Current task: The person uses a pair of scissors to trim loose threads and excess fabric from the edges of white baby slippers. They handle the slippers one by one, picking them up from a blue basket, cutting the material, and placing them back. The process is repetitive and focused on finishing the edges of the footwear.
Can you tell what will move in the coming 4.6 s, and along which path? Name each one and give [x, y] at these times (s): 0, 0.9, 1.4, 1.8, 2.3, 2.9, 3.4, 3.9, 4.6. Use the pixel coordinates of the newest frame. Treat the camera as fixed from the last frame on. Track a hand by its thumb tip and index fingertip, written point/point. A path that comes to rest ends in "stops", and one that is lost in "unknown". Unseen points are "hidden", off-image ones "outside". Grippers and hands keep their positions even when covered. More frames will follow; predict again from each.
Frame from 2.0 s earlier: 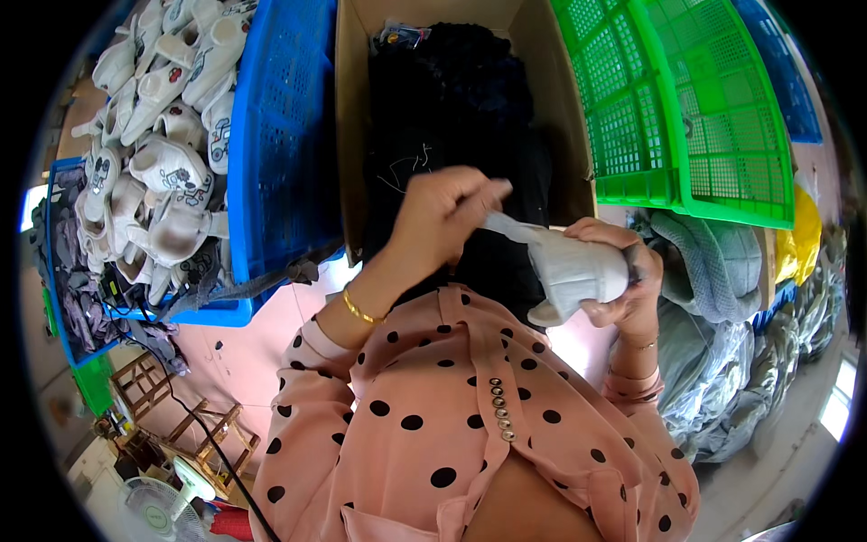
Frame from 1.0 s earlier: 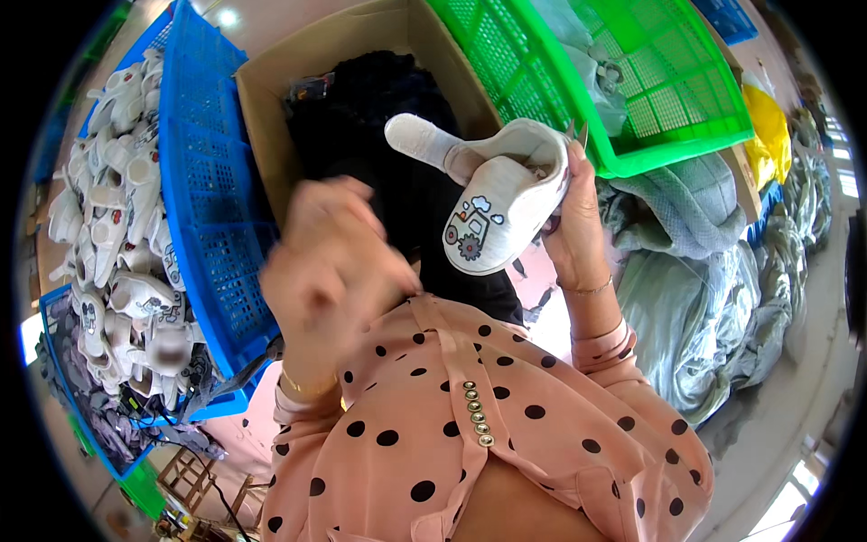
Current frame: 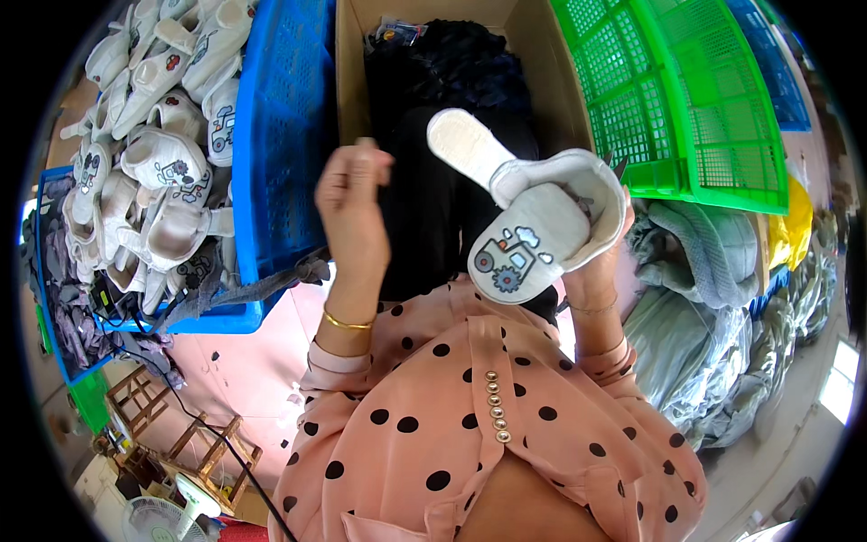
white baby slipper with tractor print: [547, 226] [554, 224] [491, 197] [496, 175] [518, 214] [517, 229] [496, 242] [490, 230] [483, 228]
small metal thread scissors: [616, 172] [633, 180] [556, 190] [545, 207] [570, 181] [564, 161] [611, 141] [582, 131] [547, 191]
left hand: [368, 146]/[387, 165] [455, 150]/[466, 146] [467, 170]/[479, 169] [465, 169]/[474, 167] [498, 174]/[485, 148] [513, 183]/[512, 178] [499, 174]/[496, 175] [475, 145]/[475, 156] [446, 155]/[455, 166]
right hand: [626, 188]/[577, 165] [638, 197]/[575, 166] [509, 188]/[517, 162] [484, 222]/[510, 163] [531, 179]/[541, 173] [534, 164]/[525, 181] [560, 131]/[576, 129] [559, 129]/[558, 143] [515, 220]/[523, 191]

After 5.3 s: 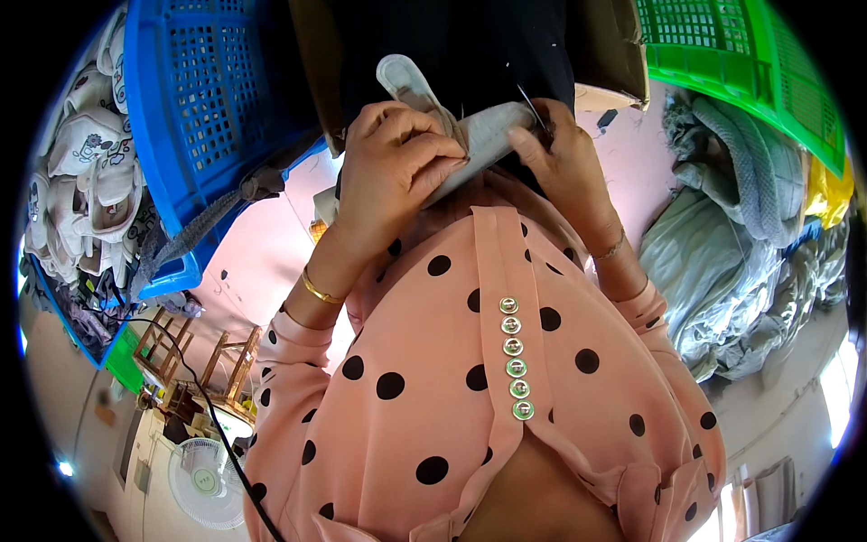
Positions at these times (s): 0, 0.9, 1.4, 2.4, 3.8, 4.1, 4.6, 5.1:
white baby slipper with tractor print: [474, 142] [473, 136] [471, 134] [455, 150] [485, 93] [486, 90] [470, 188] [460, 238]
small metal thread scissors: [536, 115] [486, 154] [482, 154] [513, 132] [600, 80] [607, 88] [559, 107] [516, 165]
left hand: [454, 165]/[454, 151] [448, 160]/[445, 147] [448, 160]/[443, 145] [408, 145]/[408, 141] [403, 101]/[406, 73] [414, 110]/[420, 89] [426, 146]/[427, 133] [440, 198]/[450, 193]
right hand: [503, 135]/[537, 104] [493, 174]/[529, 159] [491, 172]/[523, 158] [496, 151]/[534, 126] [546, 98]/[544, 59] [547, 108]/[546, 49] [543, 107]/[544, 68] [476, 191]/[483, 177]

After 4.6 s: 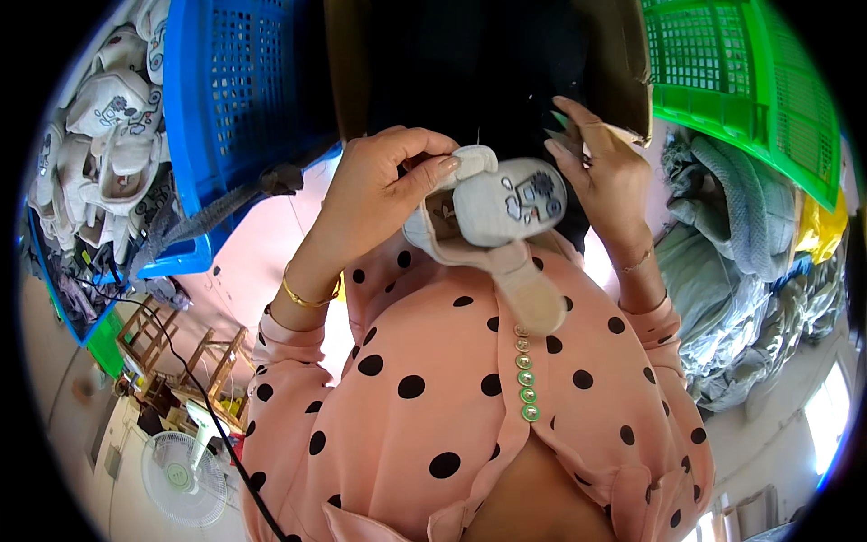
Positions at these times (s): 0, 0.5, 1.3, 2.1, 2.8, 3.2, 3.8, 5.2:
white baby slipper with tractor print: [485, 207] [471, 252] [472, 246] [473, 244] [474, 240] [471, 243] [470, 245] [486, 169]
small metal thread scissors: [572, 140] [529, 190] [500, 200] [510, 195] [515, 184] [509, 193] [506, 185] [515, 161]
left hand: [449, 164]/[450, 152] [457, 214]/[466, 210] [457, 208]/[464, 200] [456, 209]/[464, 201] [453, 194]/[474, 183] [449, 195]/[470, 184] [451, 198]/[476, 189] [454, 181]/[467, 159]
right hand: [556, 139]/[562, 102] [490, 210]/[496, 198] [502, 219]/[525, 198] [493, 196]/[503, 168] [498, 216]/[522, 181] [500, 210]/[534, 198] [491, 200]/[528, 190] [488, 168]/[493, 151]

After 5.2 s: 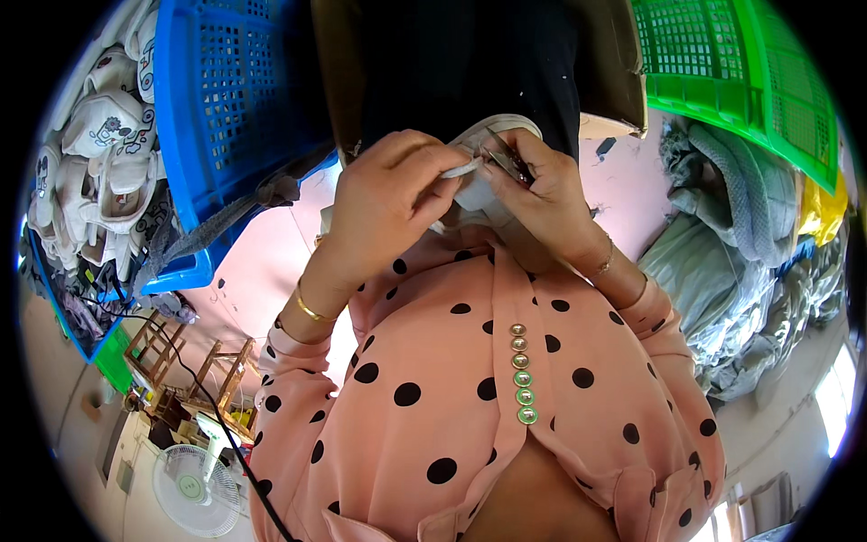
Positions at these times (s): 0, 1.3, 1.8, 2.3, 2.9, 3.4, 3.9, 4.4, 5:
white baby slipper with tractor print: [481, 169] [485, 169] [486, 164] [474, 168] [464, 174] [494, 165] [484, 159] [472, 138] [457, 101]
small metal thread scissors: [509, 160] [519, 168] [494, 166] [487, 147] [507, 158] [523, 188] [520, 173] [529, 150] [548, 101]
left hand: [449, 183]/[461, 161] [478, 166]/[480, 164] [467, 158]/[469, 162] [443, 153]/[447, 154] [413, 151]/[407, 148] [462, 158]/[457, 154] [469, 164]/[473, 151] [434, 117]/[437, 99] [446, 87]/[446, 23]
right hand: [483, 168]/[487, 150] [524, 185]/[552, 181] [499, 180]/[541, 179] [475, 163]/[482, 196] [481, 177]/[484, 197] [498, 196]/[505, 206] [496, 181]/[499, 188] [503, 152]/[507, 158] [520, 140]/[563, 106]

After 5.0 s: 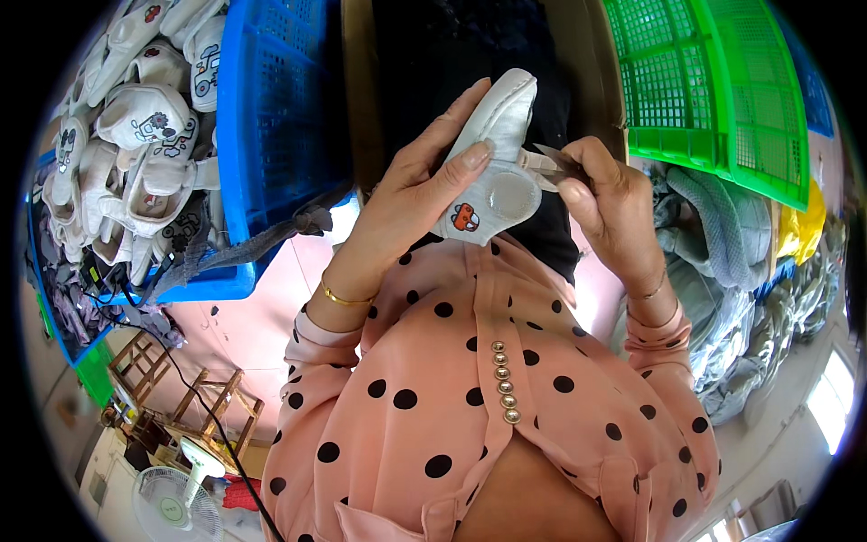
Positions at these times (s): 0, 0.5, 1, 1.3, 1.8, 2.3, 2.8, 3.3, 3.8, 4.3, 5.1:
white baby slipper with tractor print: [490, 160] [497, 157] [497, 151] [494, 159] [490, 167] [505, 178] [519, 172] [523, 124] [535, 90] [548, 69] [545, 60]
small metal thread scissors: [558, 164] [535, 166] [534, 159] [577, 141] [641, 103] [594, 112] [591, 100] [607, 96] [649, 98] [669, 110] [653, 112]
left hand: [487, 149]/[483, 94] [499, 156]/[484, 85] [500, 149]/[480, 84] [489, 145]/[472, 93] [487, 160]/[478, 106] [481, 146]/[494, 109] [480, 156]/[506, 102] [530, 187]/[544, 173] [449, 203]/[429, 218] [541, 202]/[538, 181] [518, 172]/[522, 154]
right hand: [540, 193]/[567, 167] [532, 188]/[579, 183] [535, 179]/[577, 175] [542, 168]/[576, 148] [613, 89]/[641, 84] [550, 127]/[561, 87] [541, 125]/[534, 120] [560, 90]/[562, 100] [610, 77]/[598, 81] [636, 77]/[627, 91] [618, 90]/[612, 94]

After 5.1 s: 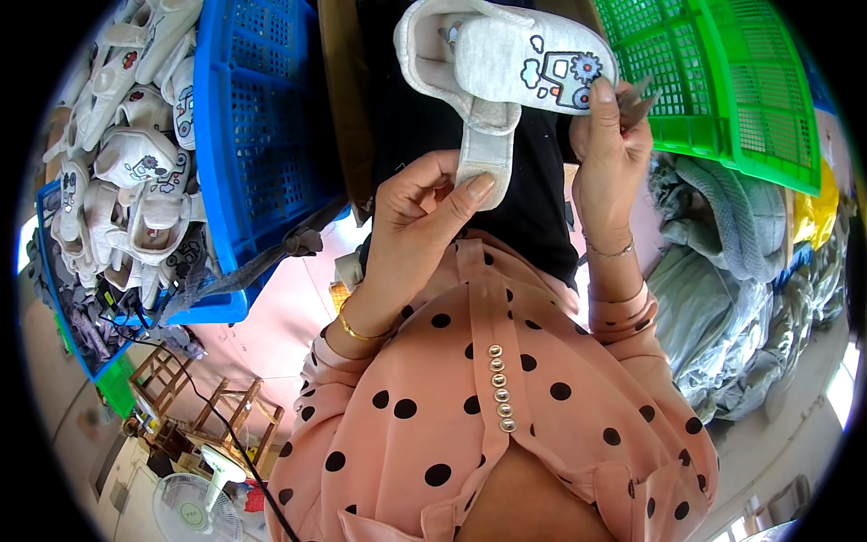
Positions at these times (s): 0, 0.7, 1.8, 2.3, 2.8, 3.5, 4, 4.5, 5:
white baby slipper with tractor print: [504, 61] [454, 86] [463, 89] [444, 89] [439, 91] [439, 96] [457, 114] [479, 188] [494, 212]
small metal thread scissors: [634, 103] [539, 155] [538, 152] [528, 164] [526, 161] [628, 70] [532, 233] [556, 169] [557, 122]
left hand: [484, 187]/[489, 166] [477, 183]/[476, 147] [483, 189]/[487, 153] [465, 186]/[463, 152] [471, 188]/[470, 154] [469, 197]/[471, 164] [477, 214]/[482, 181] [364, 162]/[387, 174] [478, 206]/[476, 184]
right hand: [590, 83]/[587, 88] [519, 182]/[567, 153] [567, 134]/[530, 175] [511, 191]/[557, 167] [513, 187]/[565, 173] [614, 67]/[629, 60] [529, 202]/[490, 163] [504, 184]/[507, 180] [523, 134]/[527, 175]

